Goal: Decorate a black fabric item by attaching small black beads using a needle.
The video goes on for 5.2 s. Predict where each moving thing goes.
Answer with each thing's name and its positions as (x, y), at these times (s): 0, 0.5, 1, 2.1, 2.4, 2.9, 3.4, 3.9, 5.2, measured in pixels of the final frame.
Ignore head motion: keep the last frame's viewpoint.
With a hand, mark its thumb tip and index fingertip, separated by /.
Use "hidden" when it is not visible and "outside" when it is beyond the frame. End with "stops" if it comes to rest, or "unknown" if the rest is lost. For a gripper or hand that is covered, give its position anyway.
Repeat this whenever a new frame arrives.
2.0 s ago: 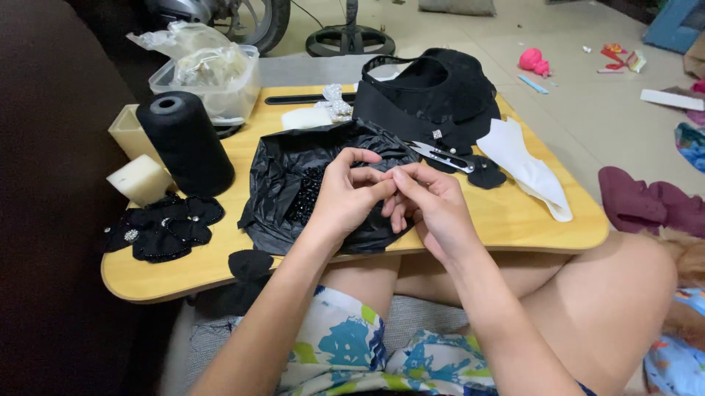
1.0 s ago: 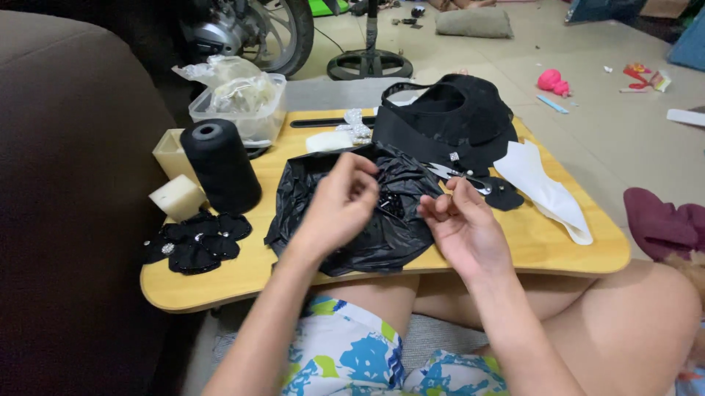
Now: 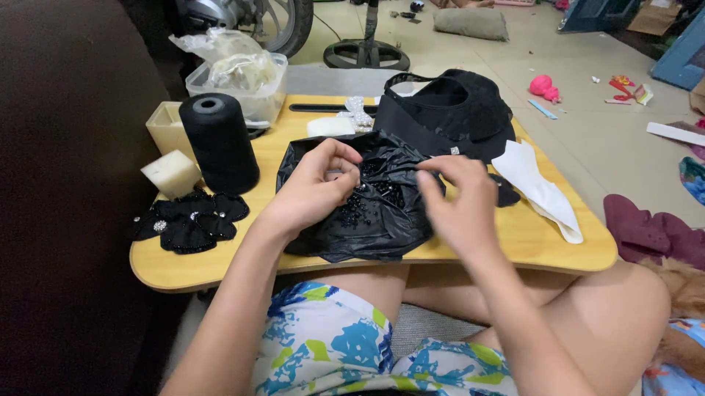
black beaded fabric bow: hidden hidden hidden (371, 201) (375, 196) (379, 197) (379, 194) (383, 195) (386, 175)
sewing needle: (418, 168) (368, 182) (377, 195) (387, 192) (389, 192) hidden hidden hidden (403, 189)
left hand: (355, 176)/(358, 162) (362, 187)/(365, 174) (368, 198)/(373, 179) (375, 211)/(378, 186) (379, 205)/(379, 180) (363, 159)/(385, 215) (380, 191)/(377, 201) (380, 206)/(381, 206) (383, 181)/(386, 181)
right hand: (425, 176)/(418, 171) (370, 192)/(367, 177) (380, 197)/(377, 194) (391, 199)/(389, 200) (388, 200)/(388, 199) (389, 199)/(383, 193) (395, 203)/(379, 201) (403, 205)/(392, 209) (411, 196)/(406, 192)

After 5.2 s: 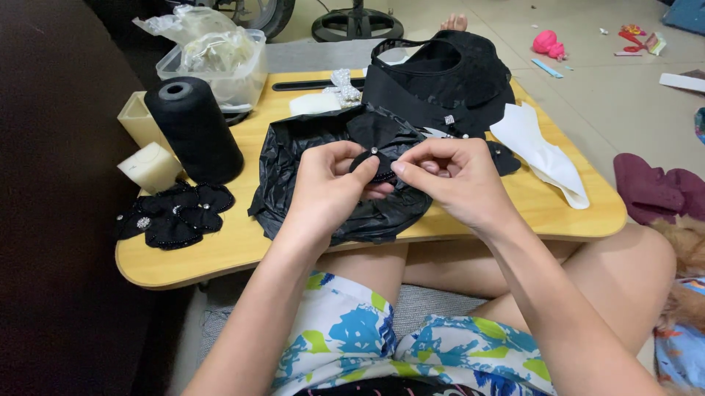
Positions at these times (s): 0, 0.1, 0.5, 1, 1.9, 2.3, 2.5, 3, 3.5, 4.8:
black beaded fabric bow: (373, 152) (373, 152) (372, 152) (375, 156) (350, 152) (294, 144) (270, 142) (262, 142) (325, 142) (350, 151)
sewing needle: (391, 165) (391, 165) (391, 166) (392, 163) (396, 161) (419, 147) (425, 145) (470, 128) (367, 164) (369, 165)
left hand: (370, 159)/(374, 158) (371, 158)/(375, 160) (383, 170)/(379, 167) (386, 184)/(378, 170) (358, 182)/(347, 161) (305, 172)/(290, 151) (277, 171)/(267, 150) (275, 168)/(258, 146) (346, 161)/(331, 147) (362, 162)/(345, 144)
right hand: (401, 173)/(395, 168) (400, 173)/(396, 169) (400, 173)/(397, 172) (403, 173)/(396, 172) (409, 170)/(403, 167) (429, 156)/(424, 153) (436, 153)/(432, 150) (473, 125)/(474, 127) (377, 154)/(371, 160) (370, 165)/(370, 172)

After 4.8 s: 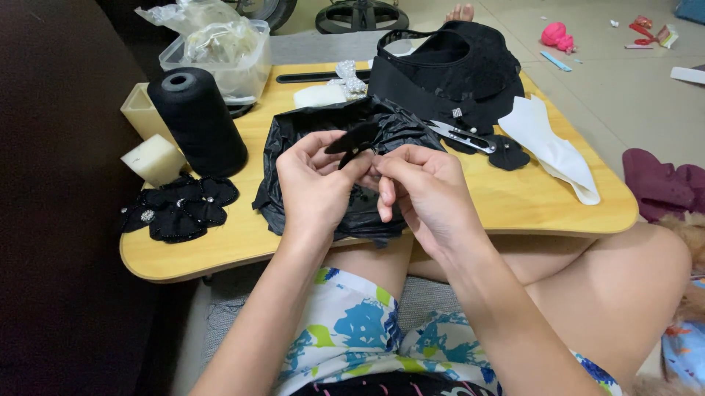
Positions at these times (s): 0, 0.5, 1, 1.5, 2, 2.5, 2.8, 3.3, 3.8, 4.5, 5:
black beaded fabric bow: (354, 145) (355, 148) (356, 153) (351, 153) (359, 156) (356, 157) (352, 156) (324, 148) (322, 148) (341, 150) (350, 152)
sewing needle: (373, 160) (372, 159) (370, 160) (366, 162) (369, 159) (386, 156) (385, 155) (458, 130) (528, 132) (537, 122) (422, 145)
left hand: (366, 156)/(349, 139) (365, 158)/(350, 141) (365, 162)/(351, 147) (364, 164)/(346, 147) (367, 171)/(355, 152) (377, 170)/(366, 163) (379, 162)/(370, 159) (346, 152)/(345, 149) (339, 156)/(340, 157) (346, 156)/(346, 169) (358, 157)/(358, 165)
right hand: (375, 160)/(375, 167) (374, 162)/(371, 168) (375, 163)/(372, 169) (370, 167)/(367, 168) (372, 160)/(379, 174) (388, 145)/(384, 164) (390, 149)/(386, 159) (473, 127)/(466, 129) (543, 129)/(533, 131) (545, 118)/(541, 123) (426, 143)/(425, 141)

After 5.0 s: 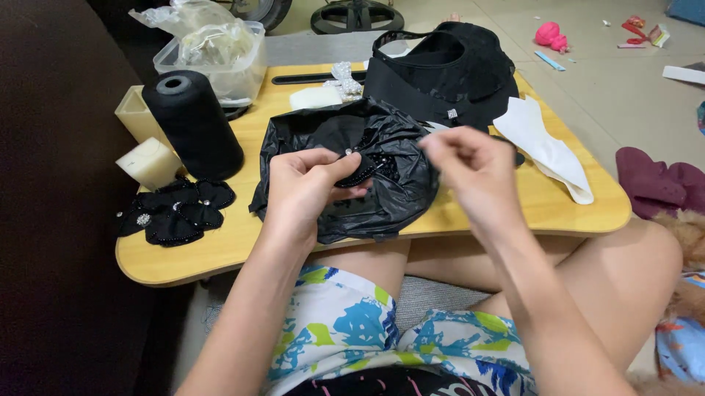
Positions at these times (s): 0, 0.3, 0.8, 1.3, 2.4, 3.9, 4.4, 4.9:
black beaded fabric bow: (348, 152) (354, 156) (363, 174) (368, 178) (366, 175) (359, 170) stops
sewing needle: (420, 144) (377, 163) (393, 161) (396, 163) (392, 162) (398, 170) stops
left hand: (356, 156)/(356, 164) (360, 160)/(359, 168) (378, 178)/(375, 175) (392, 182)/(385, 177) (390, 166)/(389, 177) (383, 161)/(382, 173) stops
right hand: (424, 142)/(422, 140) (380, 165)/(376, 161) (393, 160)/(391, 164) (396, 163)/(393, 165) (394, 157)/(393, 159) (404, 167)/(399, 170) stops

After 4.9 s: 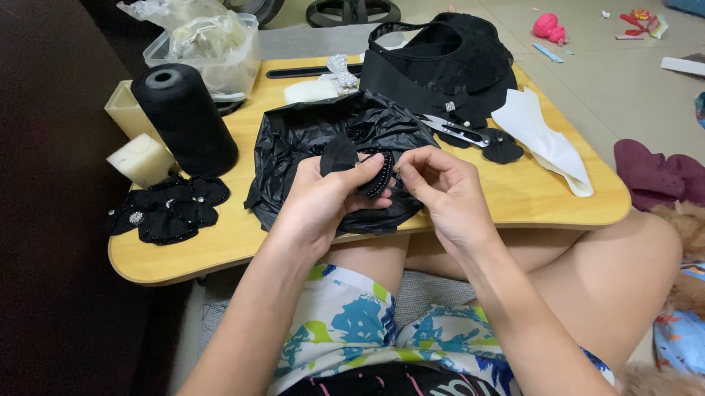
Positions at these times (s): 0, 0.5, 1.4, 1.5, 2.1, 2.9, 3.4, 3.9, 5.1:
black beaded fabric bow: (356, 165) (355, 166) (358, 167) (359, 167) (359, 166) (365, 168) (360, 168) (353, 166) (304, 152)
sewing needle: (393, 166) (392, 167) (393, 168) (394, 168) (394, 167) hidden hidden (374, 160) (351, 155)
left hand: (382, 157)/(382, 169) (380, 159)/(381, 170) (383, 160)/(385, 170) (383, 160)/(384, 170) (384, 161)/(385, 171) (394, 164)/(390, 168) (384, 163)/(380, 163) (369, 166)/(368, 163) (327, 150)/(329, 148)
right hand: (396, 163)/(393, 166) (395, 163)/(393, 165) (394, 164)/(393, 163) (395, 164)/(394, 163) (394, 165)/(394, 163) (391, 171)/(390, 162) (394, 172)/(392, 156) (376, 167)/(382, 155) (364, 165)/(355, 164)

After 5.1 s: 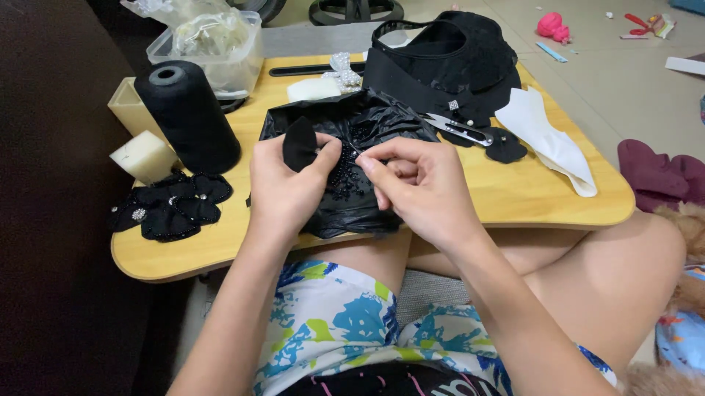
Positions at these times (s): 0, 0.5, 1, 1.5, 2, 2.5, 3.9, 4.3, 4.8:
black beaded fabric bow: (307, 148) (316, 150) (318, 150) (323, 152) (324, 153) (327, 152) (347, 175) stops
sewing needle: (355, 152) (357, 159) (362, 157) (365, 155) (367, 153) (369, 151) (478, 104) (489, 85) (443, 109)
left hand: (331, 146)/(333, 144) (342, 147)/(347, 147) (340, 149)/(343, 146) (347, 150)/(348, 143) (351, 151)/(353, 144) (351, 148)/(357, 143) (370, 182)/(368, 171) (368, 186)/(368, 174) (362, 180)/(362, 169)
right hand: (368, 162)/(359, 161) (371, 172)/(357, 166) (372, 168)/(359, 168) (376, 165)/(364, 169) (377, 163)/(367, 166) (377, 160)/(368, 164) (500, 92)/(487, 102) (504, 75)/(500, 84) (447, 116)/(447, 103)

